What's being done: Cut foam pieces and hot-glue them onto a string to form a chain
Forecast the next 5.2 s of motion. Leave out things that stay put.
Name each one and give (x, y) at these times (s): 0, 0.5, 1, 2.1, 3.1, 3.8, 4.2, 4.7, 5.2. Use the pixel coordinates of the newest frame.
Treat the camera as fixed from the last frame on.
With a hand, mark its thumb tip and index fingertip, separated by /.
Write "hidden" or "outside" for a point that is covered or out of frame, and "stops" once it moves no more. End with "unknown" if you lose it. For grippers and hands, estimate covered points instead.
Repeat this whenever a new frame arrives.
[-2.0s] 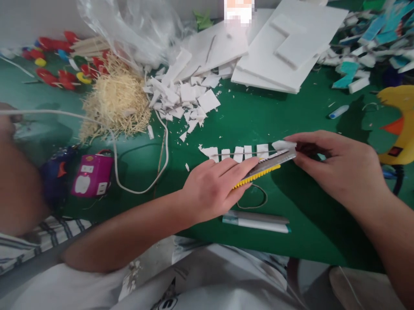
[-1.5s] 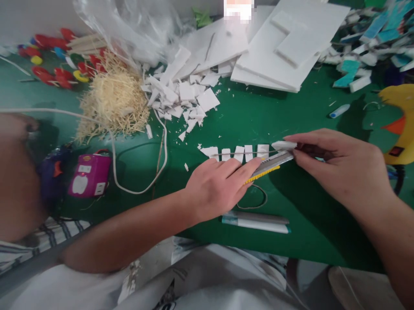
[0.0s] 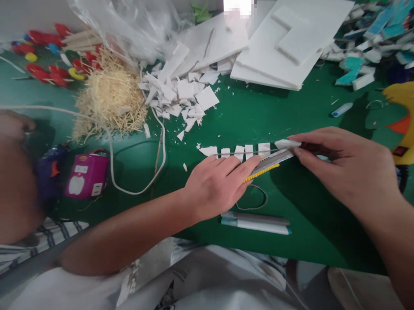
right hand: (294, 146)/(286, 143) (293, 147)/(283, 144) (297, 149)/(281, 143) (295, 148)/(294, 147) (298, 149)/(293, 149) (295, 150)/(290, 150) (293, 150)/(291, 150) (302, 144)/(294, 136) (293, 146)/(290, 134)

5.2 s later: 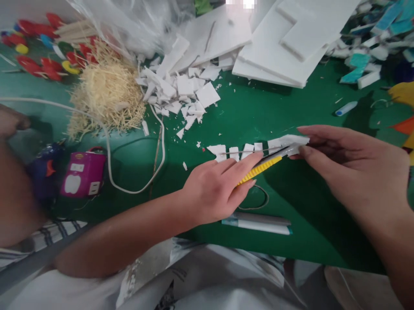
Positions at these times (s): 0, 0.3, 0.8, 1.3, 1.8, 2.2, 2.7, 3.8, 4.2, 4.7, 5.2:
right hand: (296, 146)/(294, 133) (297, 147)/(292, 135) (298, 149)/(292, 136) (296, 148)/(292, 134) (295, 148)/(295, 136) (296, 147)/(292, 137) (300, 147)/(290, 140) (297, 148)/(284, 143) stops

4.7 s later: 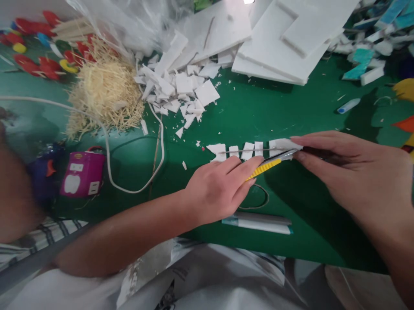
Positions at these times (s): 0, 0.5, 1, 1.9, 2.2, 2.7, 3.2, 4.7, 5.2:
right hand: (294, 150)/(287, 142) (293, 151)/(287, 142) (302, 147)/(292, 141) (304, 149)/(300, 153) (300, 149)/(301, 150) (300, 148)/(303, 147) (302, 148)/(298, 137) (301, 146)/(297, 141) (302, 147)/(295, 146)

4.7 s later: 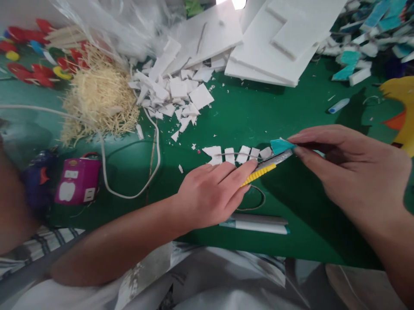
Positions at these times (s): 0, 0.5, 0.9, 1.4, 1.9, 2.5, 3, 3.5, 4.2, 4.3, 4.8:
yellow utility knife: (265, 168) (263, 168) (263, 168) (261, 166) (253, 160) (258, 166) (258, 164) stops
chain of white and teal foam pieces on string: (254, 153) (254, 154) (254, 153) (253, 153) (247, 149) (249, 152) stops
left hand: (246, 183)/(253, 163) (246, 180)/(253, 163) (244, 182)/(254, 163) (244, 179)/(253, 160) (235, 175)/(245, 155) (241, 178)/(251, 160) stops
right hand: (294, 147)/(289, 142) (294, 147)/(288, 147) (291, 147)/(292, 136) (287, 150)/(289, 141) (278, 145)/(286, 139) (281, 151)/(281, 140) (284, 151)/(280, 140) (286, 149)/(279, 142) (287, 149)/(278, 144) stops

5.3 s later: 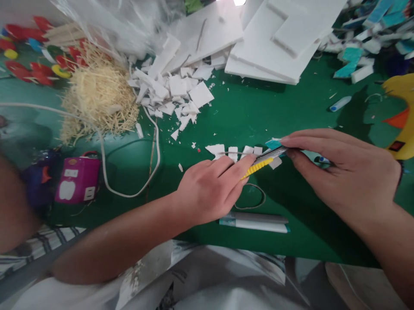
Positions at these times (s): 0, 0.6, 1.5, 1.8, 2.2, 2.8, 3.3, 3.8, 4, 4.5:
yellow utility knife: (261, 162) (260, 162) (261, 162) (261, 162) (263, 161) (265, 162) (269, 159) (270, 160) stops
left hand: (243, 175)/(252, 158) (243, 176)/(253, 157) (242, 175)/(251, 158) (244, 175)/(251, 158) (246, 177)/(252, 158) (247, 177)/(253, 158) (249, 181)/(258, 158) stops
right hand: (293, 145)/(278, 143) (292, 145)/(278, 145) (288, 147)/(281, 144) (287, 146)/(276, 146) (289, 144)/(284, 138) (286, 145)/(282, 138) (290, 146)/(284, 140) (292, 147)/(281, 143) (291, 146)/(279, 144) (284, 148)/(282, 143)

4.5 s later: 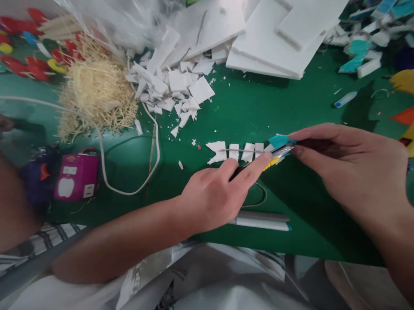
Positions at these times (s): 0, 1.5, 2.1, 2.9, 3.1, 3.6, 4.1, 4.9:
yellow utility knife: (275, 158) (273, 158) (274, 157) (270, 156) (269, 156) (266, 158) (264, 159) (271, 160)
left hand: (240, 177)/(261, 157) (239, 174)/(260, 158) (238, 175)/(261, 159) (249, 176)/(259, 154) (248, 176)/(258, 154) (247, 179)/(262, 152) (244, 175)/(261, 153) (242, 178)/(263, 158)

